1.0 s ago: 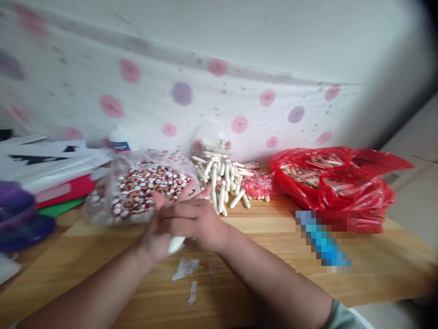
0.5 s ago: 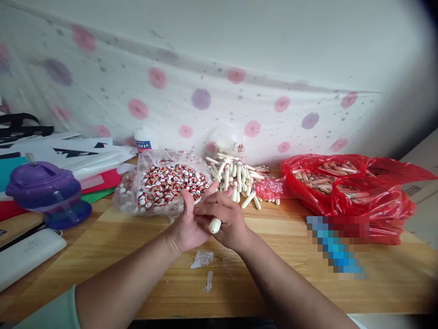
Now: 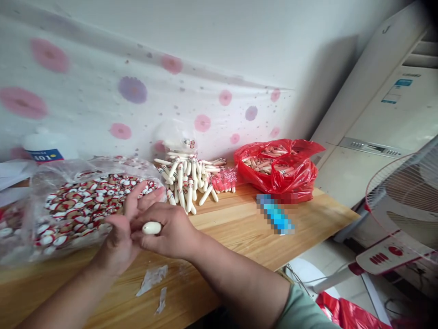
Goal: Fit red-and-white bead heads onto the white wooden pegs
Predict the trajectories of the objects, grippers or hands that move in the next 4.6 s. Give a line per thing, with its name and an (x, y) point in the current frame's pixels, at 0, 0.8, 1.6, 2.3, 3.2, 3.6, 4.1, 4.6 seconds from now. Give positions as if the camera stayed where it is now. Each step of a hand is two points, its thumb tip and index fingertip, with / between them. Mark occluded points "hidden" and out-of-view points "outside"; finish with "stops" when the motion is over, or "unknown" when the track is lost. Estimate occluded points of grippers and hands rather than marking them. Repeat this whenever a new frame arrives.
white wooden peg with dark striped end: (153, 228) (164, 223) (161, 229) (162, 230) (164, 226) (160, 232) stops
left hand: (113, 208)/(146, 184) (119, 208)/(160, 190) (133, 242)/(138, 186) (128, 242)/(142, 186) (95, 230)/(150, 186) (129, 239)/(147, 185) (91, 230)/(151, 186) (87, 239)/(149, 185)
right hand: (129, 239)/(132, 232) (148, 234)/(144, 239) (149, 235)/(149, 239) (151, 236)/(149, 238) (140, 236)/(138, 239) (150, 237)/(151, 239) (141, 235)/(141, 237) (135, 239)/(138, 244)

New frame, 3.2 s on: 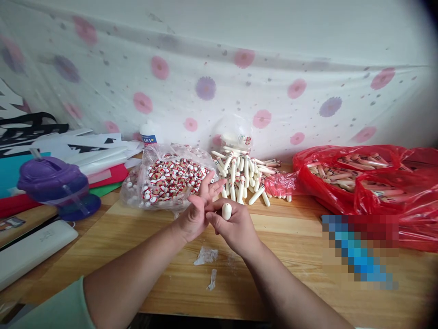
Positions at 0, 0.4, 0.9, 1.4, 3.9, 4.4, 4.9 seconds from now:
white wooden peg with dark striped end: (227, 212) (221, 216) (226, 215) (224, 213) (225, 220) (221, 226) (226, 218)
left hand: (182, 198)/(214, 172) (204, 214)/(212, 170) (179, 197)/(215, 172) (178, 204)/(214, 171) (217, 251)/(200, 197) unknown
right hand: (208, 214)/(205, 216) (213, 217)/(213, 219) (208, 213)/(207, 215) (204, 215)/(206, 220) (206, 241)/(208, 233) (201, 246)/(208, 240) (203, 228)/(211, 224)

